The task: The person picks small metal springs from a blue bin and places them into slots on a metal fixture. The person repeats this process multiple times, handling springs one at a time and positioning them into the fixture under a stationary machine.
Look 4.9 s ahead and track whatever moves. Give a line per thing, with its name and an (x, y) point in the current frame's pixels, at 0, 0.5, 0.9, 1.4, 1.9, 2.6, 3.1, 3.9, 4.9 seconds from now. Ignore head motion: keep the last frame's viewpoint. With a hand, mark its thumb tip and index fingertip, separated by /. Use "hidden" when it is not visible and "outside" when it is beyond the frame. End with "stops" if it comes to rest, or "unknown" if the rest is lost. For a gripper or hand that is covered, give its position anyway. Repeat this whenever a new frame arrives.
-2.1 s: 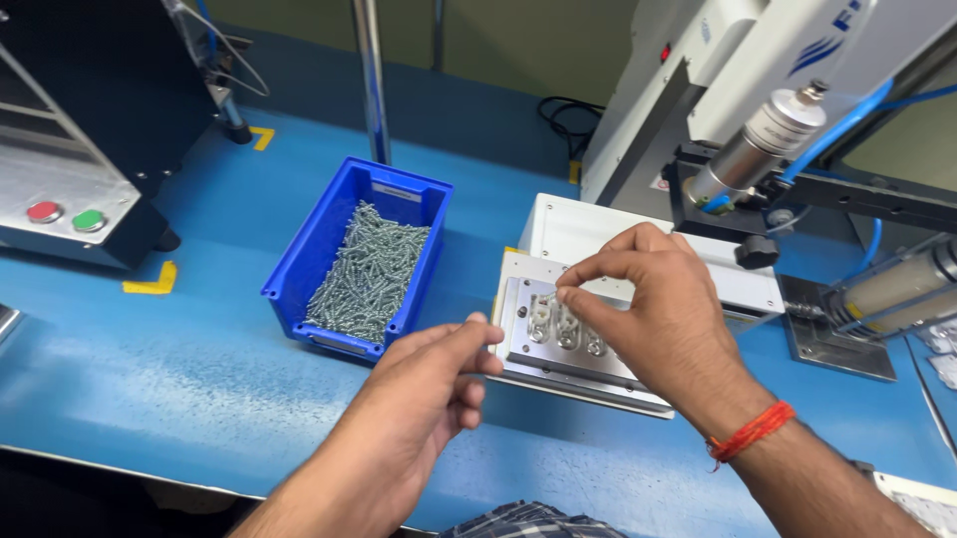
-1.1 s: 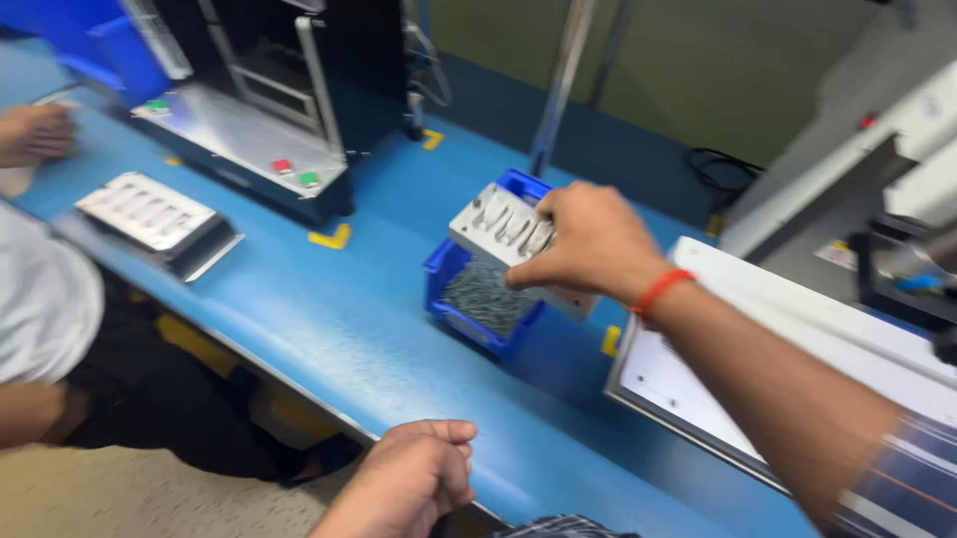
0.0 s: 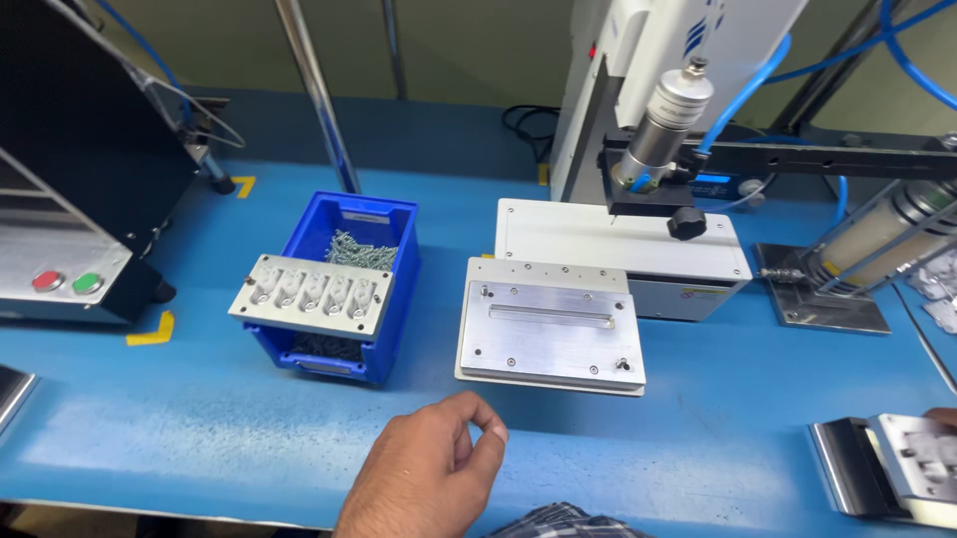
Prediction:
metal five-slot fixture plate: (311, 294) (311, 294) (311, 294) (311, 294) (311, 294) (308, 287) (328, 218) stops
metal five-slot fixture plate: (920, 456) (544, 312) (545, 321) (570, 319) stops
metal five-slot fixture plate: outside outside outside outside outside outside outside outside (454, 411)
handful of small metal springs: hidden hidden hidden hidden hidden hidden (327, 299) (324, 283) (339, 441)
left hand: (494, 442)/(485, 448) (499, 429)/(444, 337) (491, 465)/(483, 342) (514, 466)/(509, 437) (472, 498)/(469, 475) (313, 306)/(318, 310) (342, 334)/(330, 314) (328, 256)/(337, 261) (335, 396)/(364, 409)
right hand: (865, 502)/(880, 446) (560, 373)/(550, 272) (549, 386)/(536, 280) (730, 262)/(725, 244) (705, 96)/(685, 100) (666, 500)/(661, 466) (614, 499)/(605, 471) (578, 527)/(562, 492) (538, 444)/(533, 410)

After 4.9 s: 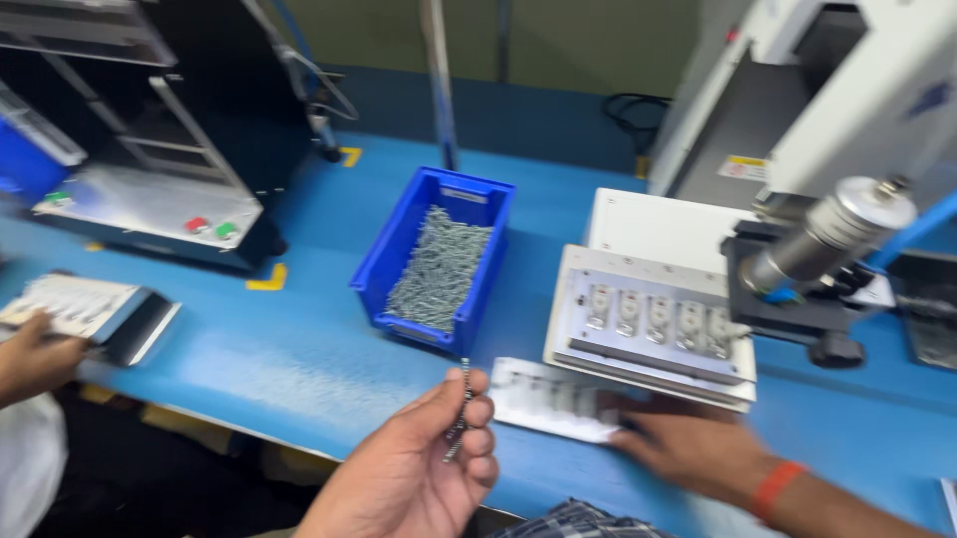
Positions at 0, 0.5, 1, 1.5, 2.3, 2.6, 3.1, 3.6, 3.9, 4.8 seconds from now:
metal five-slot fixture plate: (559, 402) outside outside outside outside outside outside hidden hidden hidden
handful of small metal springs: (459, 414) (547, 387) (689, 383) (630, 350) (612, 335) (616, 343) (686, 361) (651, 322) (644, 352) (701, 371)
small metal spring: hidden hidden (729, 381) (808, 323) hidden hidden hidden hidden hidden hidden
small metal spring: hidden hidden hidden hidden hidden hidden (759, 370) (859, 313) (834, 316) hidden
small metal spring: hidden hidden hidden hidden hidden hidden hidden hidden (674, 373) (783, 400)
left hand: (457, 372)/(482, 388) (549, 346)/(575, 374) (739, 400)/(721, 430) (622, 299)/(645, 315) (648, 325)/(648, 325) (671, 338)/(662, 335) (774, 386)/(745, 374) (694, 312)/(698, 326) (677, 326)/(688, 349) (783, 396)/(756, 385)
right hand: (622, 446)/(617, 412) outside (769, 403)/(746, 387) (861, 353)/(853, 322) (841, 339)/(843, 319) (841, 330)/(841, 311) (797, 386)/(757, 357) (905, 334)/(896, 318) (853, 332)/(855, 315) (821, 427)/(784, 405)

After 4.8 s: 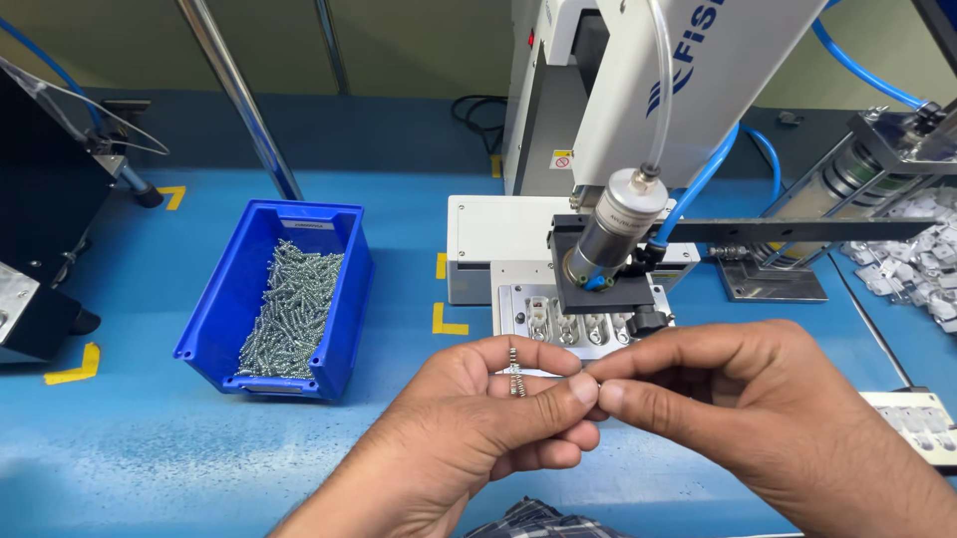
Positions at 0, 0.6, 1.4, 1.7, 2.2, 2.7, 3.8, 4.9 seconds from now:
metal five-slot fixture plate: (591, 324) (591, 324) (591, 324) (591, 324) (591, 324) (591, 324) (591, 324) (274, 286)
handful of small metal springs: (516, 374) (486, 396) (488, 393) (446, 456) (376, 437) (342, 420) hidden hidden
small metal spring: (592, 381) (660, 281) hidden hidden hidden hidden hidden hidden
small metal spring: hidden hidden (520, 364) (529, 380) (569, 326) (469, 297) hidden hidden
small metal spring: hidden hidden hidden hidden hidden (364, 362) (436, 297) hidden
left hand: (576, 385)/(570, 373) (490, 381)/(525, 377) (502, 348)/(529, 357) (509, 373)/(533, 381) (393, 373)/(422, 375) (354, 365)/(394, 375) (347, 346)/(383, 361) (253, 455)/(287, 452)
right hand: (627, 397)/(603, 381) (676, 294)/(676, 278) (604, 387)/(595, 340) (550, 409)/(545, 374) (597, 349)/(601, 327) (481, 304)/(485, 293) (450, 299)/(455, 290) (286, 334)/(296, 253)

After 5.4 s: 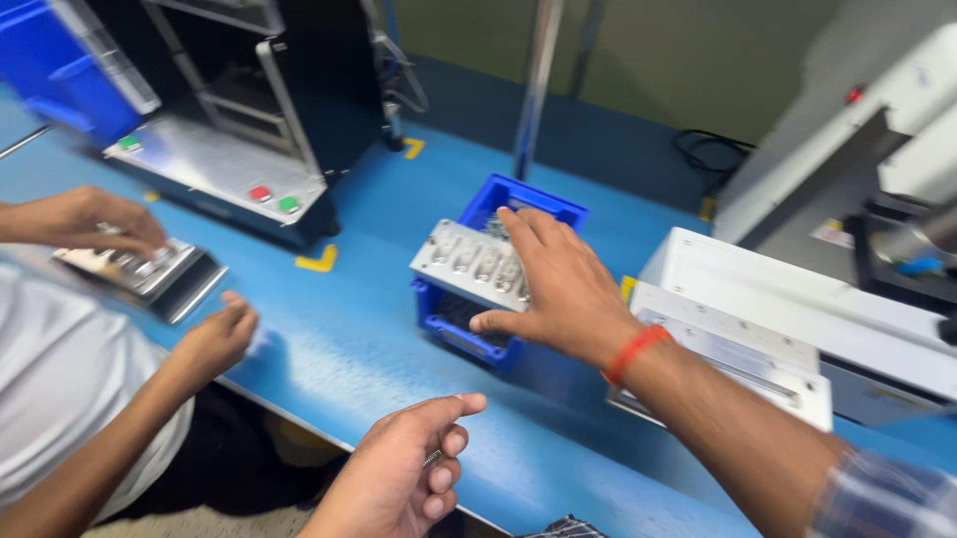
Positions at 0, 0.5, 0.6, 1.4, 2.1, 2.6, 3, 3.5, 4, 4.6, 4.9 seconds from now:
metal five-slot fixture plate: (127, 262) (127, 262) (127, 262) (127, 262) (127, 262) (127, 262) (127, 262) (127, 262) (489, 416) outside outside
metal five-slot fixture plate: outside outside outside (822, 400) (772, 387) (749, 383) stops
left hand: (461, 396)/(478, 407) (591, 361)/(607, 388) (613, 368)/(630, 397) (741, 493)/(705, 397) (703, 537)/(703, 398) (682, 532)/(636, 487) (614, 514)/(610, 512) (615, 501)/(612, 523) (548, 487)/(544, 496) (498, 336)/(489, 341) (510, 290)/(499, 260)

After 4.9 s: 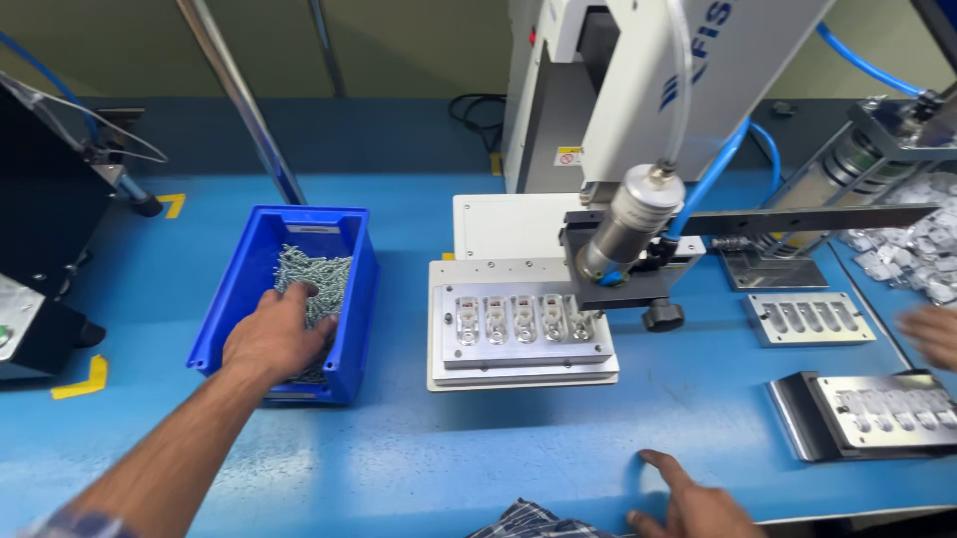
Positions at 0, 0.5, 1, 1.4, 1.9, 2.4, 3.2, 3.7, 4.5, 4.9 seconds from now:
handful of small metal springs: hidden (305, 316) (287, 323) (289, 322) (293, 323) (292, 343) (511, 361) (578, 351) (558, 363) (594, 345)
small metal spring: hidden hidden hidden hidden hidden hidden (555, 352) (651, 296) (695, 280) hidden
left hand: (326, 321)/(308, 295) (304, 298)/(313, 306) (276, 302)/(291, 306) (287, 304)/(301, 307) (298, 307)/(306, 306) (305, 316)/(302, 319) (554, 375)/(552, 353) (602, 351)/(611, 337) (600, 349)/(604, 351) (630, 327)/(637, 336)
right hand: (636, 513)/(650, 453) (632, 514)/(651, 450) (630, 508)/(648, 450) (631, 509)/(650, 454) (629, 515)/(649, 457) (633, 514)/(650, 458) (582, 341)/(581, 336) (692, 301)/(674, 278) (679, 295)/(669, 278) (692, 289)/(691, 260)

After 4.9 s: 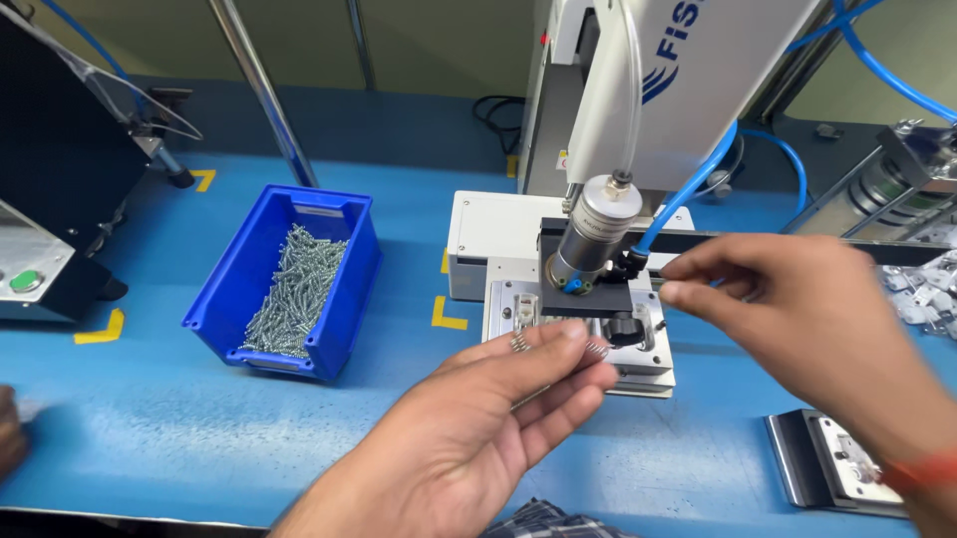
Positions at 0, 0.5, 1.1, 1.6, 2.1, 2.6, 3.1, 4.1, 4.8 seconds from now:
handful of small metal springs: (526, 347) (586, 370) (529, 350) (546, 348) (564, 347) (520, 384) (477, 435) (374, 345) hidden
small metal spring: hidden hidden hidden (616, 359) (654, 287) hidden hidden hidden hidden
small metal spring: hidden hidden hidden hidden hidden (533, 337) (547, 365) (454, 303) hidden
left hand: (561, 331)/(575, 343) (601, 301)/(625, 340) (539, 362)/(571, 360) (627, 367)/(618, 372) (579, 322)/(597, 324) (526, 349)/(543, 355) (517, 367)/(543, 380) (370, 338)/(401, 354) (356, 306)/(388, 328)
right hand: (656, 304)/(663, 274) (677, 301)/(677, 281) (677, 300)/(691, 286) (645, 355)/(644, 356) (666, 287)/(671, 278) (652, 302)/(662, 288) (579, 370)/(567, 348) (455, 314)/(470, 303) (431, 298)/(439, 275)

